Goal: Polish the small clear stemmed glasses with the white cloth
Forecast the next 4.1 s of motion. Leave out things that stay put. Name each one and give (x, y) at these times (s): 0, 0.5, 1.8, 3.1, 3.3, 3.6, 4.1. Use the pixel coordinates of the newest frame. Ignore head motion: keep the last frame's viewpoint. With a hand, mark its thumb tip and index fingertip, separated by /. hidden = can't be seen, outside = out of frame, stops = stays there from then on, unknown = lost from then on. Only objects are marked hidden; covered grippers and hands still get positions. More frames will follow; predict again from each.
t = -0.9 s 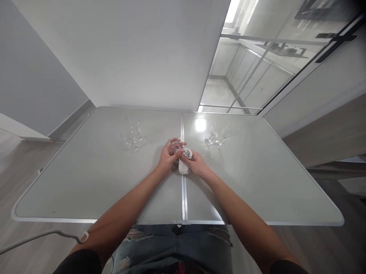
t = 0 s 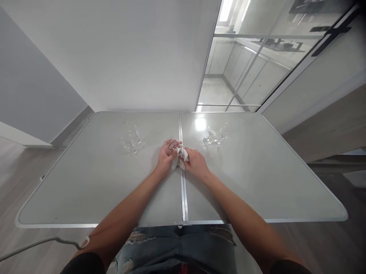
small clear stemmed glass: (174, 149) (174, 149) (175, 149) (161, 155) (158, 153) (157, 153) (155, 148)
left hand: (176, 149)/(176, 141) (178, 152)/(176, 141) (179, 152)/(175, 141) (180, 150)/(178, 149) (178, 148)/(176, 148) (179, 148)/(177, 148) (173, 145)/(171, 145)
right hand: (179, 157)/(183, 158) (181, 159)/(183, 158) (182, 154)/(184, 156) (184, 157)/(181, 145) (182, 161)/(178, 148) (182, 164)/(178, 145) (183, 162)/(178, 148)

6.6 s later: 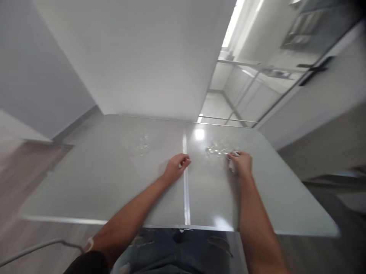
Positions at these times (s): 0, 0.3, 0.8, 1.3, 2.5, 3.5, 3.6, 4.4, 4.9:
white cloth: hidden (232, 165) (236, 168) (204, 175) (192, 170) (187, 168) (186, 168) stops
small clear stemmed glass: (139, 149) (139, 149) (139, 149) (149, 145) (185, 164) (182, 162) (182, 164) (179, 160) (181, 163)
left hand: (188, 161)/(188, 160) (176, 161)/(177, 160) (149, 150)/(129, 146) (157, 151)/(153, 146) (179, 168)/(179, 160) (176, 167)/(177, 159) (177, 170)/(179, 160) (174, 163)/(175, 156) (178, 169)/(178, 159)

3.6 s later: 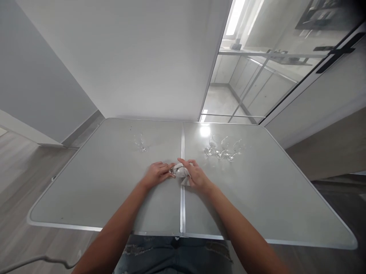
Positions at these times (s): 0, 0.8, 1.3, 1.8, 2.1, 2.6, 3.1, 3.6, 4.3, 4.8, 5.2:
white cloth: (182, 174) (183, 170) (182, 170) (185, 173) (183, 168) (184, 169) (186, 168) (185, 166) (183, 174) (187, 164) (181, 167)
small clear stemmed glass: (178, 170) (176, 165) (177, 168) (177, 167) (178, 167) (179, 167) (178, 164) (177, 163) (177, 167) (175, 157) (175, 161)
left hand: (174, 175)/(176, 165) (171, 168)/(172, 161) (175, 174)/(176, 164) (173, 171)/(173, 161) (173, 170)/(173, 161) (174, 172)/(174, 162) (172, 170)/(172, 160) (173, 170)/(172, 160) (173, 171)/(172, 161) (169, 165)/(169, 162) (169, 165)/(172, 172)
right hand: (188, 177)/(179, 158) (189, 174)/(184, 150) (191, 173)/(178, 161) (187, 175)/(182, 151) (191, 171)/(179, 158) (190, 172)/(178, 156) (192, 172)/(184, 151) (192, 171)/(184, 150) (190, 174)/(182, 150) (193, 160)/(189, 155) (186, 171)/(181, 161)

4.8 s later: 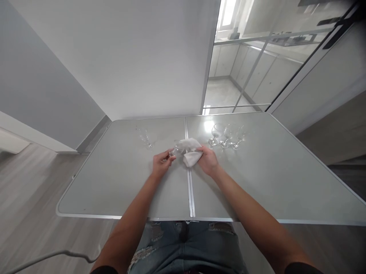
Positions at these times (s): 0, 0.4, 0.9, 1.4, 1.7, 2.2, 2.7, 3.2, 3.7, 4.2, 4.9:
white cloth: (191, 153) (185, 156) (184, 155) (191, 162) (190, 155) (189, 153) (193, 156) (187, 169) (185, 161) (184, 161) (186, 167)
small clear stemmed glass: (180, 148) (180, 151) (186, 150) (194, 160) (193, 151) (191, 150) (194, 149) (184, 158) (176, 152) stops
left hand: (175, 156)/(175, 154) (174, 155)/(178, 162) (185, 165)/(184, 163) (189, 166)/(184, 177) (189, 167)/(187, 164) (191, 164)/(186, 171) (181, 156)/(183, 155) (183, 160)/(187, 150) (173, 153)/(173, 144) (172, 153)/(174, 144) (182, 161)/(181, 151)
right hand: (197, 148)/(192, 145) (190, 159)/(185, 151) (184, 160)/(186, 149) (194, 165)/(188, 155) (188, 153)/(191, 147) (187, 157)/(188, 149) (187, 153)/(191, 150) (179, 169)/(178, 162) (181, 160)/(183, 159) (180, 163)/(182, 161) (180, 160)/(179, 162)

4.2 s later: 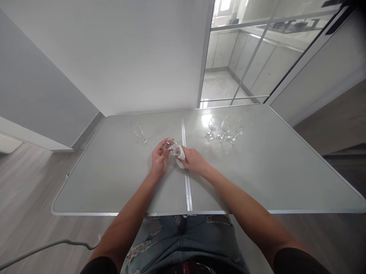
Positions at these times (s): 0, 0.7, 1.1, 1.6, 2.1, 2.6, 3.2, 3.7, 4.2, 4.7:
white cloth: (180, 156) (182, 163) (188, 144) (181, 150) (182, 147) (182, 154) (183, 160) (212, 154) (211, 150) (211, 155)
small clear stemmed glass: (172, 148) (171, 150) (167, 147) (159, 155) (158, 153) (154, 148) (178, 153) (213, 138) (215, 135) (217, 138)
left hand: (166, 149)/(169, 140) (178, 157)/(177, 146) (175, 153)/(167, 143) (176, 149)/(172, 148) (172, 147)/(169, 147) (168, 144)/(164, 145) (178, 154)/(182, 154) (171, 149)/(174, 151) (163, 147)/(165, 149) (143, 142)/(132, 144)
right hand: (176, 159)/(178, 157) (175, 156)/(175, 158) (193, 143)/(189, 143) (183, 158)/(179, 149) (184, 160)/(181, 153) unknown

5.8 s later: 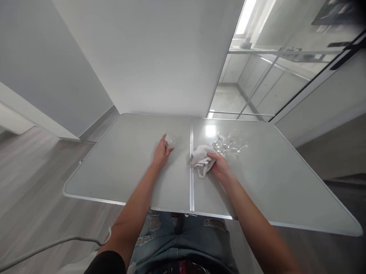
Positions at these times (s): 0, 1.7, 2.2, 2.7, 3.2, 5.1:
small clear stemmed glass: (170, 142) (191, 157) (198, 158) (194, 154) (197, 157) (195, 154)
left hand: (172, 147)/(167, 136) (189, 164)/(186, 153) (190, 164)/(188, 153) (189, 156)/(190, 167) (191, 159)/(188, 171) (193, 162)/(187, 162)
right hand: (207, 153)/(205, 152) (200, 164)/(200, 144) (210, 163)/(208, 147) (214, 153)/(203, 152) (191, 170)/(200, 151) (204, 146)/(201, 153)

